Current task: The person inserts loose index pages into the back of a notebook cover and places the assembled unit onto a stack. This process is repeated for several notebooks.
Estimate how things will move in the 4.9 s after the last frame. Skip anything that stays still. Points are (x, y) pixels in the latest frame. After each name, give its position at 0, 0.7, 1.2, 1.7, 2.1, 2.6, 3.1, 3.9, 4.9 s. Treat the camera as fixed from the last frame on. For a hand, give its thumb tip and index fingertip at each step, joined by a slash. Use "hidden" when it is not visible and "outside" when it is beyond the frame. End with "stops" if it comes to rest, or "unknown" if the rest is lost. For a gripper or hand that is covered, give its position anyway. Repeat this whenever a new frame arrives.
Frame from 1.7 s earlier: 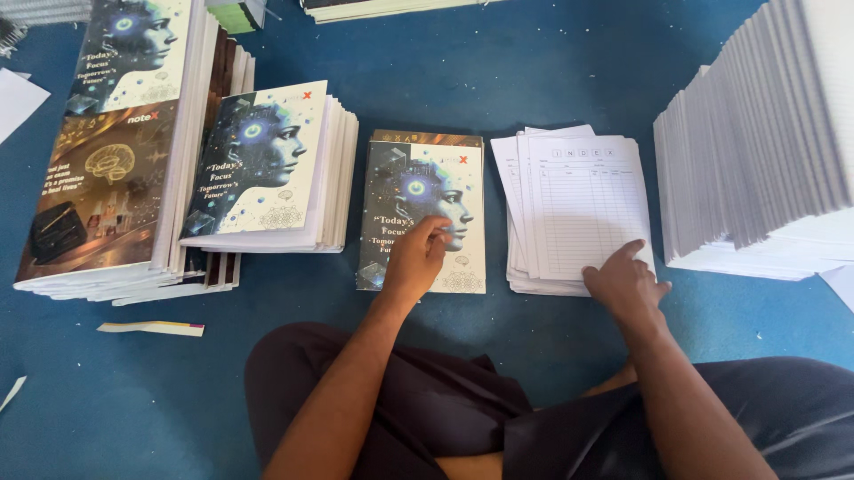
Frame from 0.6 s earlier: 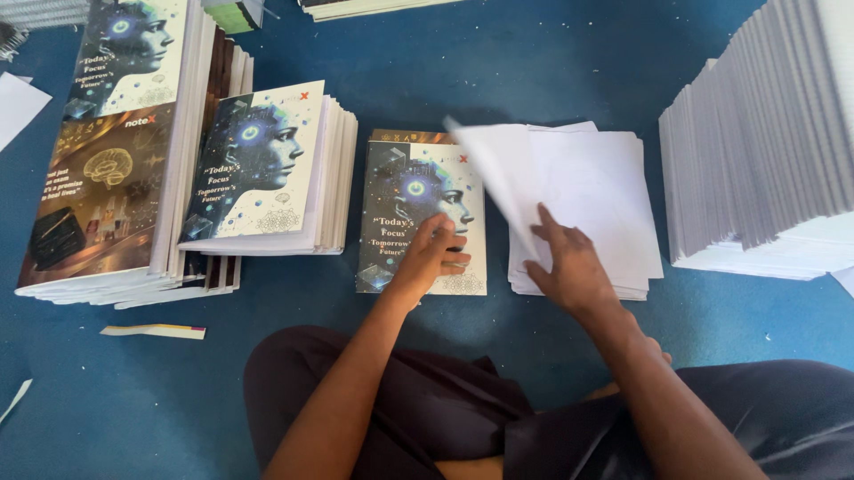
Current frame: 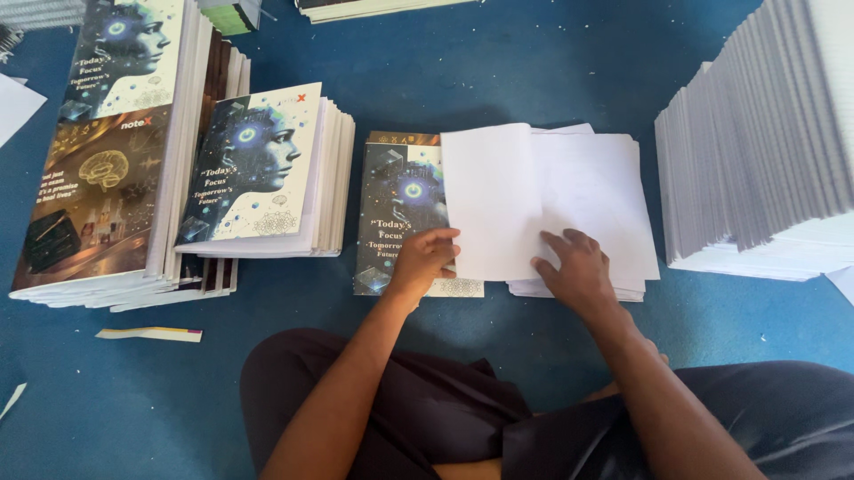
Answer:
folded white index sheet: (547, 203) (537, 207) (540, 207) (537, 207) (536, 208) (538, 205) (540, 206) (538, 168) (538, 168)
bundle of ruled pages: (838, 67) (838, 67) (838, 67) outside outside outside (628, 92) (545, 224) (588, 136)
left hand: (458, 248)/(460, 235) (433, 243)/(435, 236) (433, 239)/(431, 233) (430, 237)/(429, 230) (430, 237)/(430, 230) (429, 233)/(428, 225) (427, 231)/(426, 221) (496, 233)/(479, 193) (482, 171)/(480, 158)
right hand: (536, 258)/(545, 230) (536, 249)/(560, 230) (692, 176)/(707, 157) (811, 158)/outside (837, 145)/outside outside (753, 130)/(744, 113) (585, 218)/(582, 203) (601, 175)/(621, 156)

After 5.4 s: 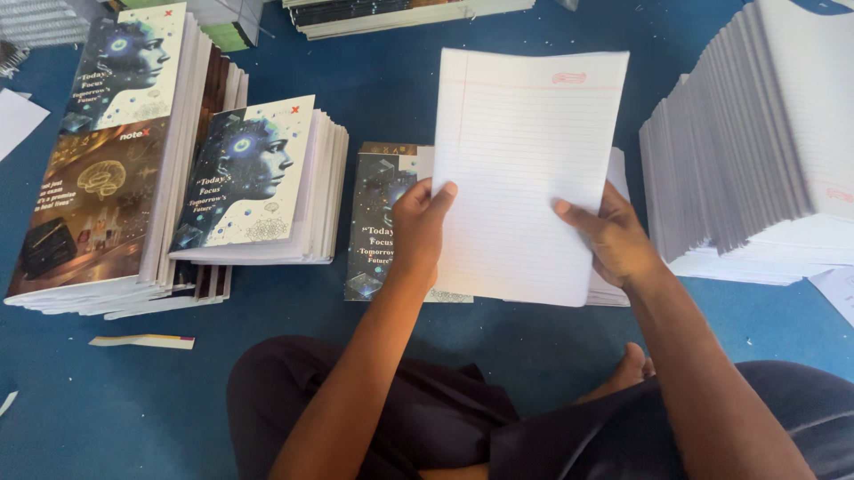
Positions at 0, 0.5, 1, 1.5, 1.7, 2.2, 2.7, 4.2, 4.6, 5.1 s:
folded white index sheet: (618, 173) (485, 213) (494, 212) (507, 210) (505, 207) (477, 196) (494, 175) (522, 213) (518, 215) (515, 220)
bundle of ruled pages: (523, 176) (589, 183) (606, 181) (622, 184) (619, 185) (585, 190) (567, 202) hidden hidden hidden
left hand: (452, 187)/(458, 183) (462, 267)/(428, 238) (478, 294)/(470, 253) (490, 292)/(481, 257) (480, 282)/(479, 258) (456, 258)/(463, 246) (480, 268)/(491, 253) (455, 228)/(442, 201) (455, 233)/(442, 202) (448, 222)/(444, 203)
right hand: (554, 204)/(561, 176) (625, 194)/(632, 176) (645, 188)/(653, 175) (659, 192)/(670, 178) (653, 195)/(668, 175) (621, 199)/(631, 183) (597, 210)/(604, 197) (558, 216)/(561, 194) (553, 221)/(554, 198) (551, 229)/(550, 198)

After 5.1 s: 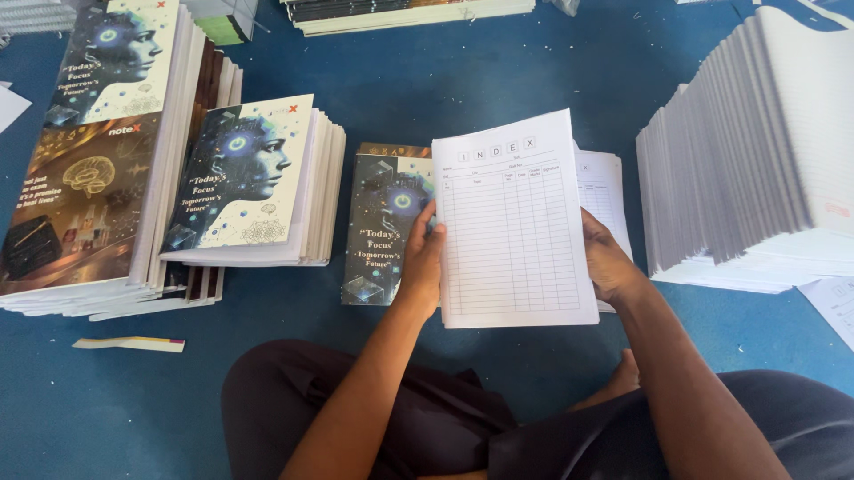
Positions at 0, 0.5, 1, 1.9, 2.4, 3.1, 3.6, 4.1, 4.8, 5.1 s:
folded white index sheet: (512, 223) (510, 223) (510, 224) (501, 223) (498, 212) (492, 222) (552, 195) (560, 195) (562, 199) (524, 217)
notebook cover with blue robot face: (390, 227) (390, 227) (390, 227) (390, 227) (390, 227) (390, 227) (390, 227) (415, 230) (411, 228) (407, 219)
left hand: (445, 224)/(441, 204) (443, 226)/(436, 201) (444, 230)/(445, 209) (446, 226)/(458, 224) (428, 219)/(450, 215) (436, 225)/(448, 222) (435, 245)/(435, 239) (434, 308)/(440, 275) (416, 244)/(412, 245) (429, 251)/(427, 245)
right hand: (548, 232)/(547, 201) (546, 234)/(545, 201) (545, 236)/(547, 204) (539, 223)/(538, 220) (545, 222)/(526, 234) (522, 244)/(527, 223) (568, 216)/(568, 196) (578, 215)/(582, 197) (576, 216)/(580, 204) (538, 232)/(545, 221)

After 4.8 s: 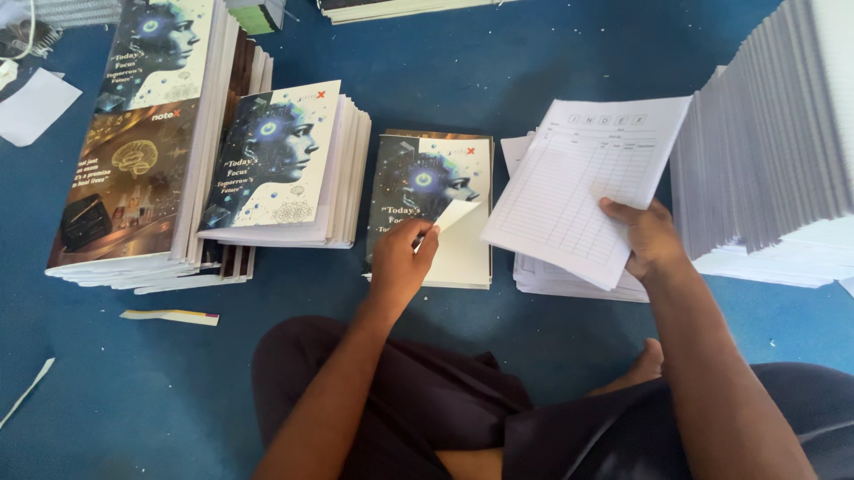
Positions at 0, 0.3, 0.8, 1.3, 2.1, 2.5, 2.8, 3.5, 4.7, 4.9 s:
folded white index sheet: (587, 187) (547, 205) (555, 201) (552, 200) hidden hidden hidden hidden hidden hidden
notebook cover with blue robot face: (430, 204) (423, 191) (430, 201) (448, 197) (474, 220) (472, 220) (472, 216) (476, 214) (471, 216) (466, 215)
left hand: (437, 230)/(433, 230) (450, 237)/(448, 230) (472, 246)/(473, 242) (407, 222)/(394, 207) (429, 221)/(420, 188) (430, 222)/(421, 188) (434, 222)/(425, 190) (437, 223)/(425, 194) (445, 226)/(447, 211) (438, 224)/(440, 205)
right hand: (602, 203)/(606, 192) (561, 220)/(569, 210) (545, 221)/(548, 208) (539, 224)/(538, 211) (535, 238)/(533, 216) (536, 231)/(532, 218) (535, 233)/(533, 221) (537, 237)/(537, 219) (536, 245)/(539, 214) (541, 229)/(539, 212)

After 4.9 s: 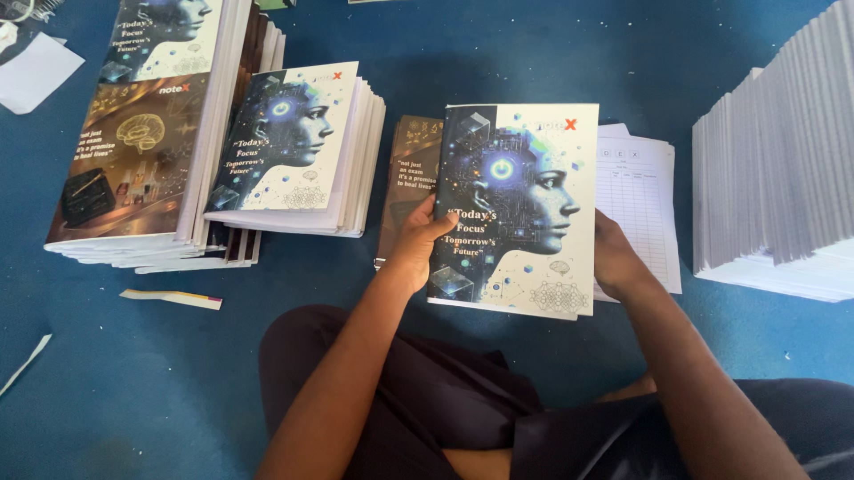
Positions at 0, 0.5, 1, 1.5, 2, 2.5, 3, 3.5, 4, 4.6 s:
notebook cover with blue robot face: (515, 209) (501, 206) (480, 147) (333, 100) (285, 132) (295, 144) (297, 139) stops
left hand: (458, 216)/(460, 196) (446, 209)/(451, 192) (420, 193)/(435, 191) (422, 199)/(440, 207) (422, 195)/(430, 193) (433, 204)/(444, 205) (438, 214)/(453, 212) (438, 204)/(436, 201) (467, 214)/(469, 220) (516, 260)/(519, 251)
right hand: (563, 226)/(560, 208) (555, 237)/(553, 221) (538, 181)/(528, 161) (395, 125)/(387, 110) (331, 149)/(330, 135) (338, 160)/(348, 147) (340, 157)/(360, 140) (346, 158)/(367, 157) (521, 203)/(528, 178) (618, 273)/(688, 270)

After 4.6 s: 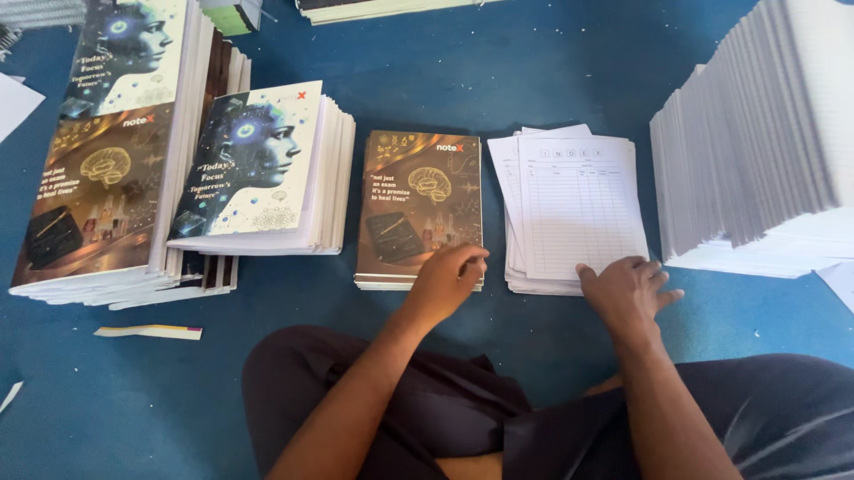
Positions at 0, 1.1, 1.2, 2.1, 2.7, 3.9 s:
folded white index sheet: (583, 208) (580, 198) (566, 202) (532, 202) stops
bundle of ruled pages: (830, 87) (830, 87) (830, 87) (830, 87) (830, 87) outside
left hand: (482, 267)/(485, 257) (522, 268)/(525, 238) (510, 246)/(503, 226) (442, 226)/(438, 216) (427, 220)/(412, 204) (434, 219)/(419, 200)
right hand: (583, 271)/(648, 262) (554, 256)/(571, 233) (536, 258)/(552, 233) (531, 254)/(561, 239) (542, 246)/(559, 232) (808, 152)/outside

